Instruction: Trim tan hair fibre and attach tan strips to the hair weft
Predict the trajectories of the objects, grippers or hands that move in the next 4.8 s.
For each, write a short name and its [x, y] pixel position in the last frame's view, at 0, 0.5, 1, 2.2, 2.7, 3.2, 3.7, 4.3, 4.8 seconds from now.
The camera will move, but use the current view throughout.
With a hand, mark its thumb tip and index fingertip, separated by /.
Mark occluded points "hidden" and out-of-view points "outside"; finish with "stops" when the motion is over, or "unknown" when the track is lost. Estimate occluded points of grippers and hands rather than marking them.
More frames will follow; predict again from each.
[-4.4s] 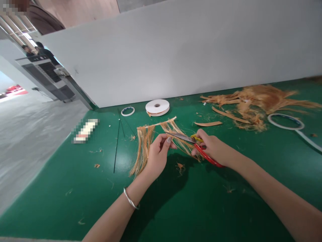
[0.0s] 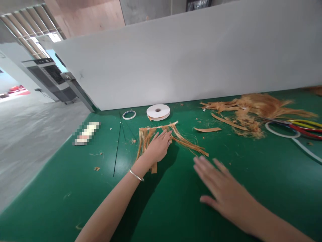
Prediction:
tan ribbon strip: [154, 167] [168, 169] [167, 166] [156, 164] [157, 163] [157, 164] [157, 163] [158, 160] [159, 159]
left hand: [168, 142]/[173, 137] [171, 140]/[171, 146] [162, 140]/[165, 141] [176, 149]/[173, 154] [175, 149]/[172, 155] [176, 150]/[174, 158] [175, 148]/[173, 155] [172, 142]/[171, 150] [172, 142]/[169, 149]
right hand: [203, 198]/[194, 167] [254, 132]/[251, 115] [233, 167]/[231, 146] [177, 149]/[179, 151] [177, 147]/[178, 150] [177, 148]/[178, 151] [179, 147]/[180, 149] [180, 144]/[180, 146] [181, 142]/[182, 145]

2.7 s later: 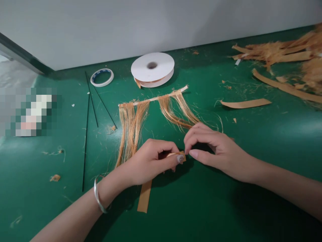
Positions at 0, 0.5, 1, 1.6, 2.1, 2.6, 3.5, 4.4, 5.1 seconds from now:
tan ribbon strip: [146, 191] [146, 193] [146, 192] [149, 190] [151, 185] [155, 186] [156, 186] [156, 188] [157, 185]
left hand: [184, 157]/[177, 167] [186, 159]/[180, 170] [185, 154]/[179, 165] [178, 143]/[175, 156] [177, 142]/[170, 154] [182, 149]/[174, 160] [184, 152]/[173, 166] [183, 151]/[174, 162] [181, 146]/[174, 156]
right hand: [189, 151]/[189, 156] [187, 152]/[189, 158] [190, 149]/[193, 154] [193, 144]/[195, 150] [196, 139]/[199, 147] [194, 147]/[190, 148] [196, 148]/[198, 153] [192, 146]/[194, 154] [192, 143]/[195, 151]

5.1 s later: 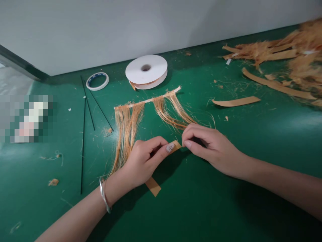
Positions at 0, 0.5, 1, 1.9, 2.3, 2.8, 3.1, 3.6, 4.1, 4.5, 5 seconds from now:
right hand: [185, 142]/[187, 150] [187, 135]/[192, 145] [183, 149]/[182, 152] [190, 145]/[193, 150] [191, 138]/[193, 144] [193, 135]/[196, 141] [194, 140]/[200, 143] [206, 136]/[210, 139] [204, 132]/[210, 136] [204, 132]/[212, 137] [208, 130]/[213, 135]

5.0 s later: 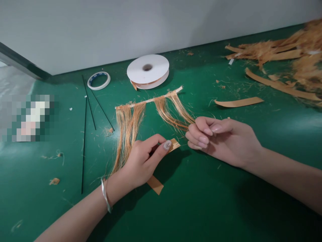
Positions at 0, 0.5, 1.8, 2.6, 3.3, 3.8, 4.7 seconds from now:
left hand: [170, 144]/[165, 155] [168, 144]/[165, 155] [174, 151]/[171, 158] [173, 148]/[169, 157] [171, 147]/[167, 155] stops
right hand: [210, 131]/[216, 135] [209, 129]/[216, 134] [189, 149]/[191, 152] [197, 140]/[201, 146] [197, 137]/[203, 140] [195, 135]/[202, 136] [210, 111]/[220, 117]

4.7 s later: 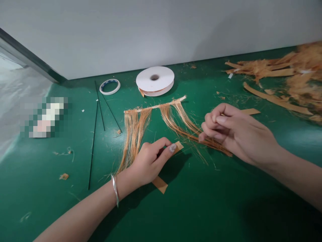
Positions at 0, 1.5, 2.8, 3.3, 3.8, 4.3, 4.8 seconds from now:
tan ribbon strip: [159, 183] [153, 195] [159, 163] [140, 162] [132, 161] [178, 179] [188, 183]
left hand: [174, 147]/[169, 158] [172, 152]/[163, 163] [158, 161]/[151, 171] [137, 162]/[130, 172] [132, 159]/[125, 172] [181, 187]/[169, 188] [163, 157]/[159, 155]

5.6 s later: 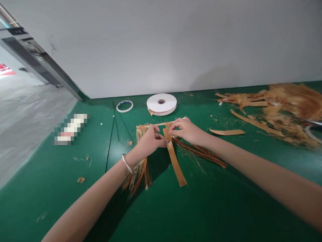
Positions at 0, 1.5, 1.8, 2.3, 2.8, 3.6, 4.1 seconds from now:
tan ribbon strip: [174, 159] [172, 148] [172, 148] [172, 148] [176, 155] stops
left hand: [168, 140]/[159, 131] [165, 133]/[163, 125] [166, 132]/[163, 124] [164, 131]/[164, 123] [176, 150]/[177, 137] stops
right hand: [168, 132]/[170, 135] [166, 124]/[168, 128] [168, 123]/[169, 127] [185, 168]/[184, 160] [187, 168]/[191, 171] [215, 183]/[217, 189] [214, 172]/[218, 182]

